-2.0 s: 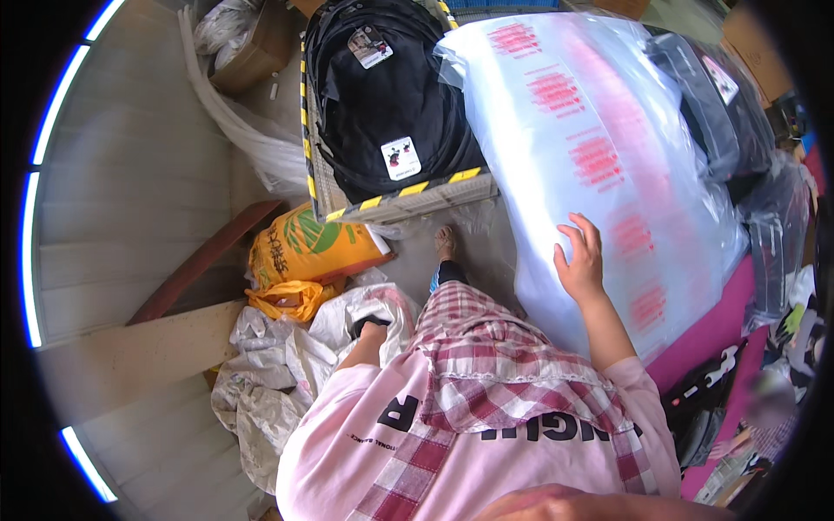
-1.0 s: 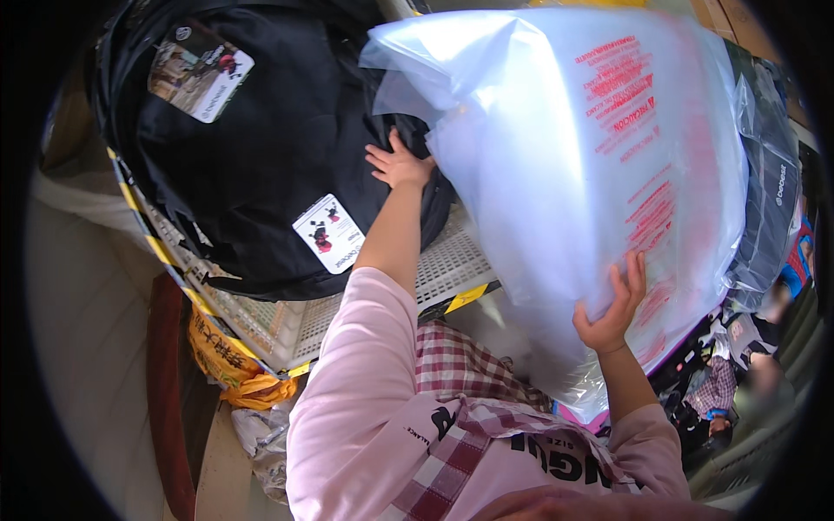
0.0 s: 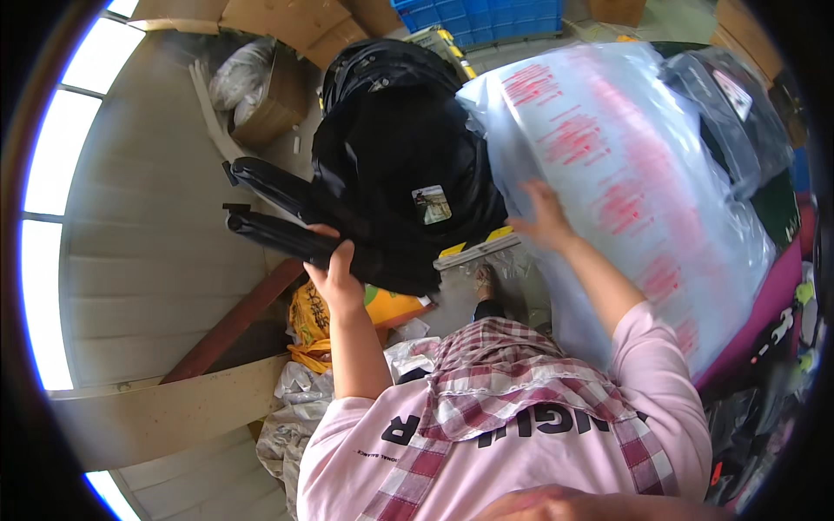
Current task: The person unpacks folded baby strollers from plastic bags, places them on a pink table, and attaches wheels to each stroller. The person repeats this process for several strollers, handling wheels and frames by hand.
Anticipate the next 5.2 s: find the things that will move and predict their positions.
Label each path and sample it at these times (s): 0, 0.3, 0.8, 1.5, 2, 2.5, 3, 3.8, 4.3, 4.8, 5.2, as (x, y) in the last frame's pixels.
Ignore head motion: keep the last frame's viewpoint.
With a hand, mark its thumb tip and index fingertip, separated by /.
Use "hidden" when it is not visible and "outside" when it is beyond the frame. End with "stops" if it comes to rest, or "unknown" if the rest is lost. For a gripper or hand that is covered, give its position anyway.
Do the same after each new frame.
black stroller canopy with tag: (341, 254) (432, 394) outside hidden (702, 484) (691, 461) (703, 480) (722, 424) (726, 445) stops
black stroller canopy with tag: (332, 212) (489, 231) (769, 392) (679, 520) (679, 520) (679, 520) (679, 520) (679, 520) (679, 520) (672, 513) outside
left hand: (357, 235)/(344, 221) (463, 454)/(467, 392) outside unknown
right hand: (523, 222)/(535, 180) (544, 390)/(544, 323) unknown

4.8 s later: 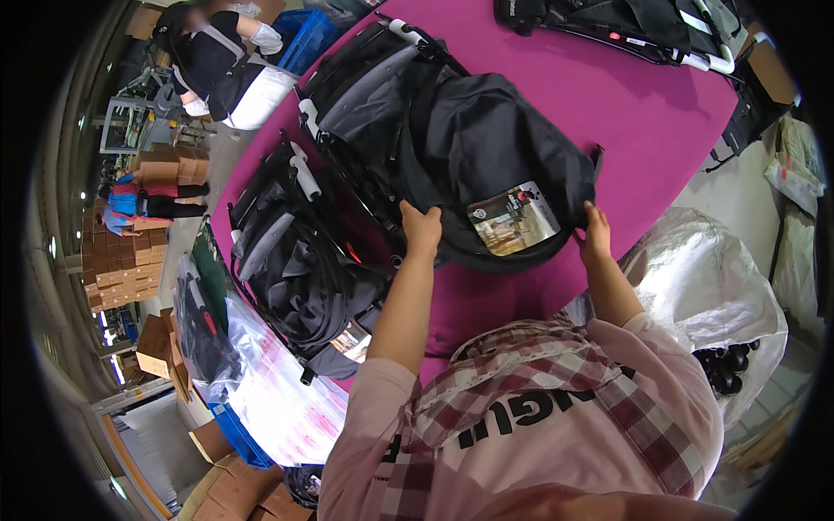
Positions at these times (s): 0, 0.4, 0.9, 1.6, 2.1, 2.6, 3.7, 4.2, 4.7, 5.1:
black stroller canopy with tag: (495, 169) (441, 183) (413, 138) (409, 103) stops
bunch of black stroller wheels: hidden hidden hidden hidden (731, 429) (739, 382) (737, 374) stops
left hand: (434, 207)/(407, 197) (414, 274)/(383, 251) (397, 198)/(363, 195) (480, 300)/(480, 280) (515, 306)/(520, 284) (647, 383)/(653, 366) (644, 301)/(657, 294) (644, 348)/(654, 329) (638, 343)/(647, 322) (645, 337)/(646, 318)
right hand: (587, 202)/(587, 201) (540, 204)/(573, 149) (478, 142)/(464, 106) (534, 277)/(527, 250) (679, 385)/(698, 379) (723, 362)/(739, 365) (724, 359)/(732, 358) stops

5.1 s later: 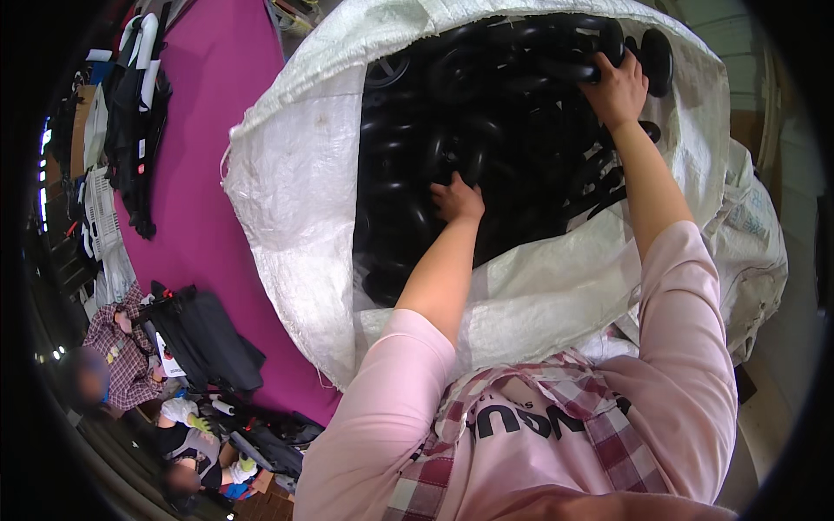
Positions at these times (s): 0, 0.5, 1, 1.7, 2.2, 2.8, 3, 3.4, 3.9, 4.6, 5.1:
black double wheel unit: (459, 156) (434, 302) (389, 466) (368, 487) (321, 471) (326, 474) (318, 477) (277, 443) (299, 467) (305, 494) (282, 478)
black double wheel unit: hidden (293, 423) (366, 509) (340, 514) (284, 491) (301, 498) (272, 465) (256, 444) (257, 467) stops
bunch of black stroller wheels: (612, 57) (614, 64) (218, 397) (187, 390) (173, 359) stops
left hand: (477, 189)/(455, 175) (418, 319)/(398, 282) (391, 475)/(385, 470) (373, 490)/(373, 486) (329, 474)/(324, 467) (326, 480)/(315, 471) (314, 483)/(307, 483) (284, 449)/(275, 452) (312, 478)/(307, 477) (321, 506)/(317, 505) (293, 490)/(289, 489)
right hand: (585, 77)/(593, 54) (579, 72)/(592, 51) (237, 399)/(219, 383) (192, 391)/(177, 377) (271, 432)/(269, 426) (298, 450)/(295, 443) (262, 438)/(259, 429) (268, 417)/(250, 419) (287, 438)/(282, 441) (288, 429)/(270, 417) (315, 443)/(297, 447)

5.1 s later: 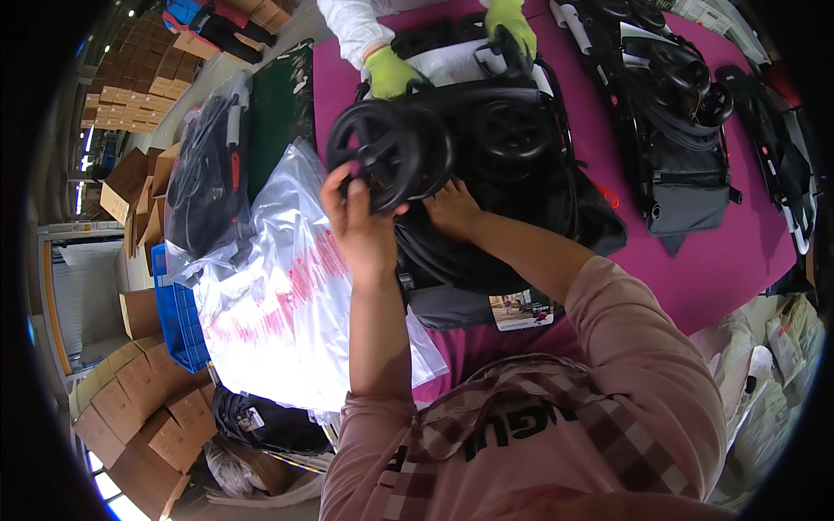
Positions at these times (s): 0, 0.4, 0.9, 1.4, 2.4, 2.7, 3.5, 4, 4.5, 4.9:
folded black stroller: (485, 176) (485, 176) (485, 176) (485, 176) (472, 173) (482, 188) (455, 186) (403, 182) stops
black double wheel unit: (391, 150) (439, 135) (440, 139) (437, 132) (398, 118) stops
black double wheel unit: (511, 130) (511, 130) (511, 130) (508, 130) (479, 104) stops
clear plastic bag with red print: (300, 287) (300, 287) (300, 287) (300, 287) (300, 287) (300, 287) (300, 287) (323, 296) (311, 316) (309, 314)
left hand: (356, 184)/(347, 166) (431, 151)/(422, 144) (430, 149)/(414, 142) (430, 141)/(413, 138) (419, 267)/(401, 263) (420, 289)/(398, 276) (411, 277)/(374, 261) (339, 312)/(335, 310) (342, 337)/(339, 332) (348, 348)/(351, 346)
right hand: (424, 213)/(417, 176) (506, 201)/(516, 189) (518, 191)/(519, 170) (543, 141)/(517, 114) (562, 239)/(560, 241) (577, 258)/(581, 254) (571, 232)/(585, 198) (513, 326)/(516, 314) (413, 349)/(416, 339) (379, 325)/(386, 325)

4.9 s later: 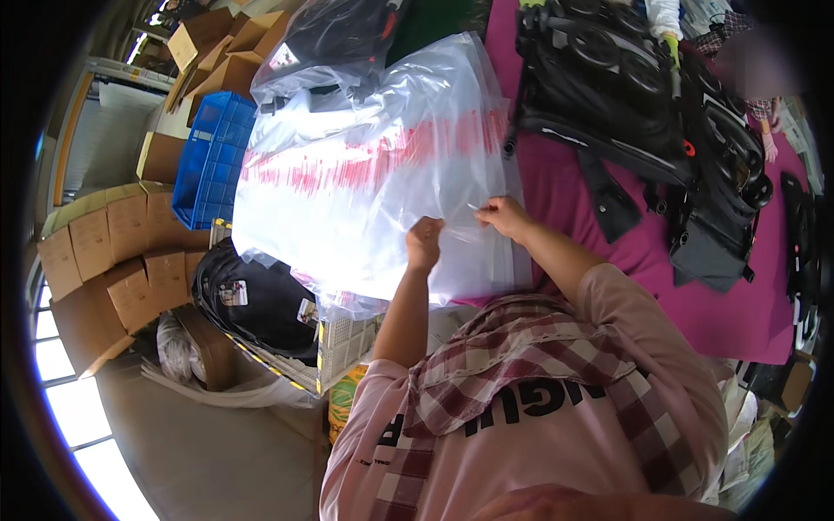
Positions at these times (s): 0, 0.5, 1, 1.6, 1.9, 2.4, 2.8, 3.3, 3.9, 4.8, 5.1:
clear plastic bag with red print: (417, 169) (430, 167) (448, 178) (468, 193) (468, 210) (420, 223) (203, 345) (273, 253) (471, 159) (561, 160) (567, 137)
left hand: (432, 224)/(433, 223) (347, 205)/(366, 211) (472, 251)/(458, 232) (492, 250)/(499, 237) (369, 253)/(362, 237) (398, 322)/(416, 314) (195, 454)/(187, 450) (283, 328)/(280, 332) (418, 129)/(406, 76) (521, 44)/(499, 12) (530, 18)/(514, 1)
right hand: (476, 213)/(480, 218) (496, 215)/(501, 210) (468, 238)/(467, 237) (503, 222)/(492, 220) (589, 222)/(595, 207) (582, 153)/(585, 144) (84, 224)/(77, 225) (352, 91)/(368, 75) (471, 270)/(471, 225) (641, 159)/(635, 158) (663, 128)/(658, 123)

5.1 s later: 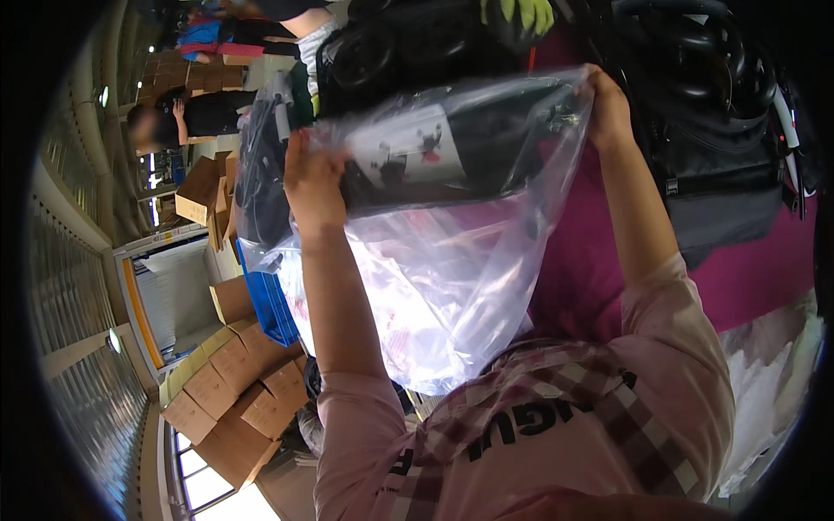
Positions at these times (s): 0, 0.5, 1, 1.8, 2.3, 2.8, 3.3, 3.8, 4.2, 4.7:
clear plastic bag with red print: (437, 234) (438, 219) (388, 186) stops
clear plastic bag with red print: hidden hidden (361, 316) (361, 316) (369, 323) (374, 300) (387, 285) (372, 341) (370, 369) (386, 352)
left hand: (318, 145)/(305, 125) (323, 113)/(322, 100) (348, 264)/(317, 252) (417, 346)/(400, 336) (416, 342)/(397, 336) (402, 328)/(387, 326) (359, 330)/(365, 331) (344, 357)/(351, 359) (416, 376)/(418, 380) (475, 367)/(473, 366)
right hand: (586, 76)/(576, 74) (540, 164)/(534, 162) (580, 177)/(578, 179) (451, 348)/(452, 343) (432, 354)/(432, 349) (451, 344)/(453, 339) (484, 361)/(492, 355) (443, 359)/(443, 350) (397, 276)/(391, 260) (464, 331)/(476, 325)

